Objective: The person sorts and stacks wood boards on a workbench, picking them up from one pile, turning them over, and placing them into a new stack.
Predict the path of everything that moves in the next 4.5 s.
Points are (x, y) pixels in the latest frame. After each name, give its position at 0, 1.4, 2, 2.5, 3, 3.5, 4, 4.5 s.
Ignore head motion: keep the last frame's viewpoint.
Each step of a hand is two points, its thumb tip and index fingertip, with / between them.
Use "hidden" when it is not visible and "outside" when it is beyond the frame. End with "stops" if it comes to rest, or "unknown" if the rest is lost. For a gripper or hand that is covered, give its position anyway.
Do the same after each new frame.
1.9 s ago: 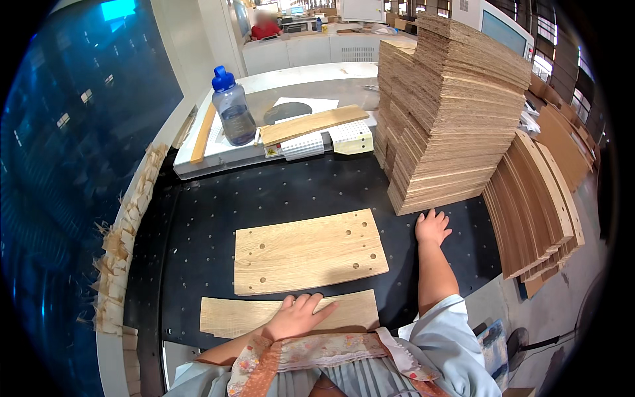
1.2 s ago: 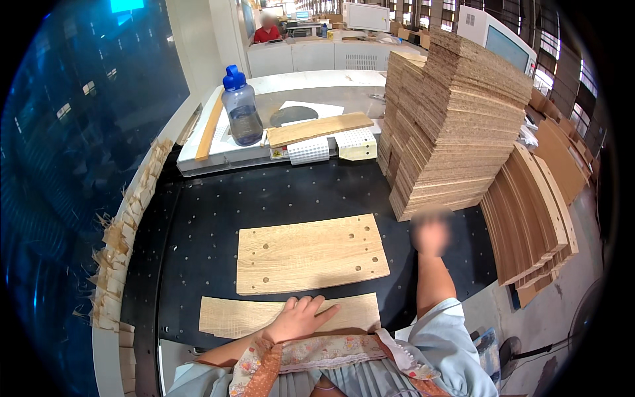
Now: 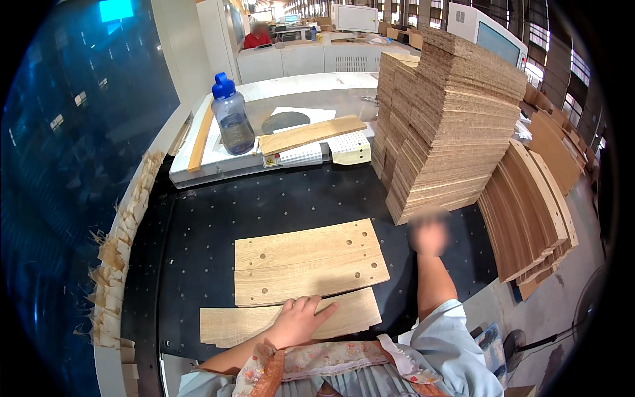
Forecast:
plain wood boards (pair): (290, 321) (293, 318) (308, 312) (313, 312) (308, 310) stops
left hand: (312, 326)/(335, 303) (230, 334)/(213, 320) (242, 333)/(231, 318) (247, 333)/(231, 314) (243, 331)/(226, 314) (241, 327)/(231, 311) (238, 323)/(218, 302) (304, 327)/(320, 294)
right hand: (419, 224)/(428, 218) (415, 226)/(423, 218) (411, 283)/(412, 275) (384, 307)/(393, 286) (384, 306)/(387, 288) (386, 302)/(389, 288) (395, 286)/(402, 283) (397, 239)/(399, 233)

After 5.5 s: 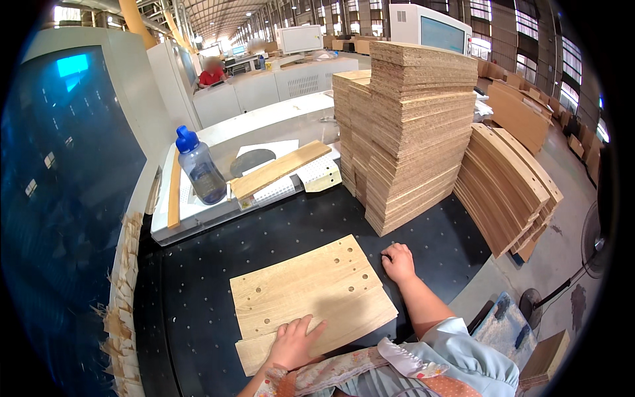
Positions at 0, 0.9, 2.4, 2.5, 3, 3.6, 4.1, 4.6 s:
left hand: (322, 355)/(326, 323) (315, 340)/(326, 321) (309, 340)/(322, 325) (312, 343)/(321, 325) (309, 342)/(320, 326) (312, 345)/(321, 327) (310, 344)/(321, 327) (262, 284)/(249, 255)
right hand: (384, 257)/(385, 253) (385, 259)/(386, 250) (403, 228)/(416, 219) (403, 228)/(415, 219) unknown

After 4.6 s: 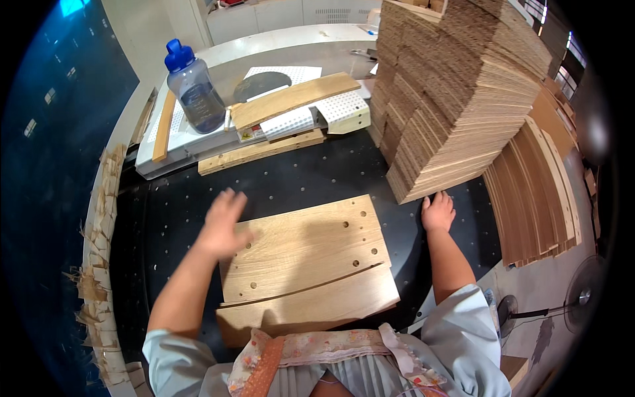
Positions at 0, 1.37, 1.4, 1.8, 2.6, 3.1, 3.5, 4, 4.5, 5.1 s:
plain wood boards (pair): (310, 307) (310, 307) (310, 307) (310, 307) (255, 205) (215, 178) (185, 180) (178, 180) stops
wood board with large drilled holes: (261, 151) (287, 188) (286, 191) (280, 196) stops
left hand: (252, 236)/(240, 199) (251, 198)/(249, 176) (250, 199)/(248, 179) (283, 268)/(287, 228) (242, 241)/(246, 197) (196, 207)/(204, 173) (180, 196)/(170, 185) (183, 172)/(177, 178) stops

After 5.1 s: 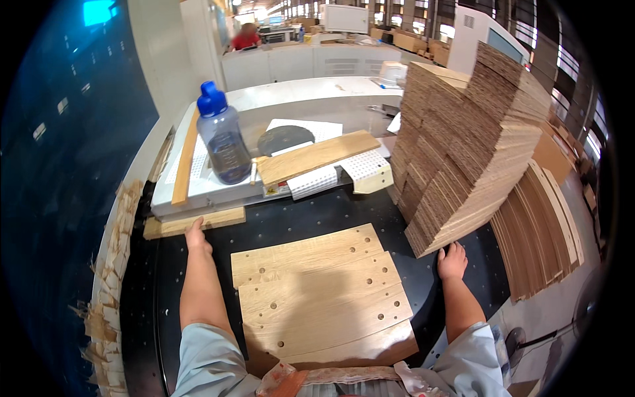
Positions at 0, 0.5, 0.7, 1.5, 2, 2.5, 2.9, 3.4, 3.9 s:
plain wood boards (pair): (195, 223) (196, 224) (166, 233) stops
plain wood boards (pair): (337, 352) (337, 352) (337, 352) (342, 351) (330, 361) (260, 376) (215, 377) (204, 375) (184, 373)
left hand: (203, 217)/(194, 220) (199, 230)/(190, 225) (202, 254)/(192, 243) (270, 375)/(259, 354) (321, 384)/(317, 351) (283, 383)/(277, 354) (237, 382)/(225, 354) (225, 382)/(215, 348) (213, 378)/(197, 347)
right hand: (441, 252)/(452, 243) (437, 251)/(449, 242) (436, 249)/(448, 241) (414, 314)/(420, 295) (392, 347)/(394, 335) (319, 381)/(313, 358) (282, 391)/(265, 366) (277, 393)/(255, 370) (283, 388)/(263, 368)

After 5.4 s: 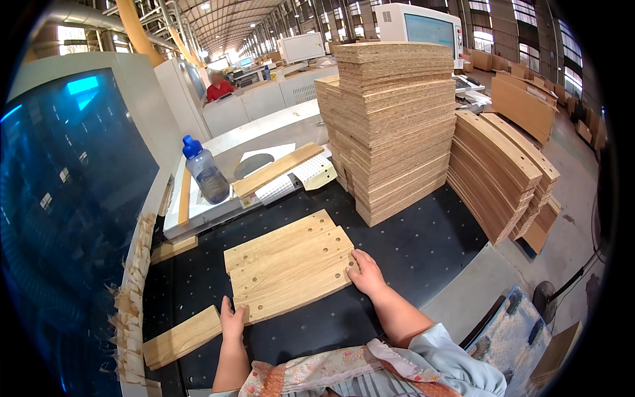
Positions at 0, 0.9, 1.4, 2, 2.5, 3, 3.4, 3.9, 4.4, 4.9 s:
wood board with large drilled holes: (298, 284) (297, 290) (288, 265) (278, 241) (277, 241) (288, 257) (299, 274) (289, 265) (281, 246) (287, 245)
wood board with large drilled holes: (289, 261) (289, 261) (285, 255) (280, 248) (278, 245) (289, 262) (301, 277) (291, 269) (282, 249) (288, 249)
wood board with large drilled holes: (279, 239) (279, 239) (279, 239) (277, 236) (278, 247) (289, 264) (301, 279) (292, 272) (283, 251) (289, 252)
three wood boards with small holes: hidden hidden (298, 292) (298, 292) (298, 292) (309, 307) (320, 316) (312, 316) (312, 316) (317, 310)
left hand: (244, 305)/(226, 296) (251, 319)/(237, 304) (242, 293)/(229, 279) (235, 267)/(222, 258) (233, 265)/(225, 257) (243, 281)/(232, 272) (249, 297)/(239, 287) (244, 289)/(229, 277) (240, 268)/(225, 261) (256, 310)/(237, 294)
right hand: (348, 270)/(354, 251) (354, 276)/(361, 257) (341, 251)/(349, 234) (327, 227)/(337, 211) (324, 226)/(334, 214) (338, 239)/(347, 227) (352, 255)/(362, 240) (342, 244)/(354, 225) (323, 228)/(337, 213) (353, 254)/(361, 239)

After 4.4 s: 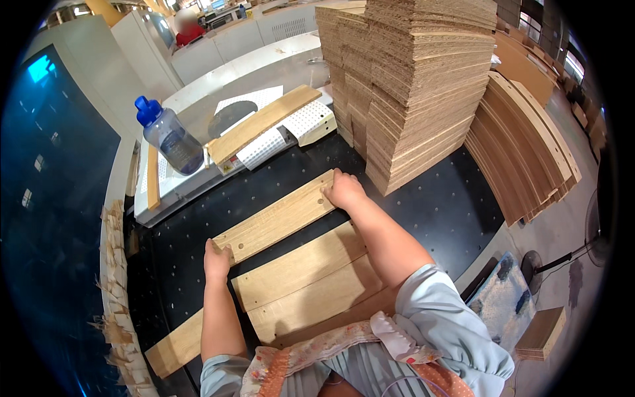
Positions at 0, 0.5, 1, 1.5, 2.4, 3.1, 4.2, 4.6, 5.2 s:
three wood boards with small holes: (310, 285) (318, 280) (320, 284) (318, 294) (298, 252) (297, 261) (308, 264) (309, 265) (310, 273)
left hand: (228, 246)/(209, 238) (254, 297)/(230, 280) (256, 319)/(235, 301) (253, 343)/(234, 323) (231, 309)/(211, 296) (235, 320)/(212, 295) (283, 323)/(282, 289) (276, 322)/(283, 300) (272, 330)/(273, 318)
right hand: (323, 191)/(338, 171) (362, 226)/(369, 205) (384, 247)/(391, 223) (399, 267)/(403, 242) (371, 236)/(381, 211) (373, 247)/(380, 210) (360, 279)/(336, 272) (368, 276)/(355, 270) (378, 283)/(380, 275)

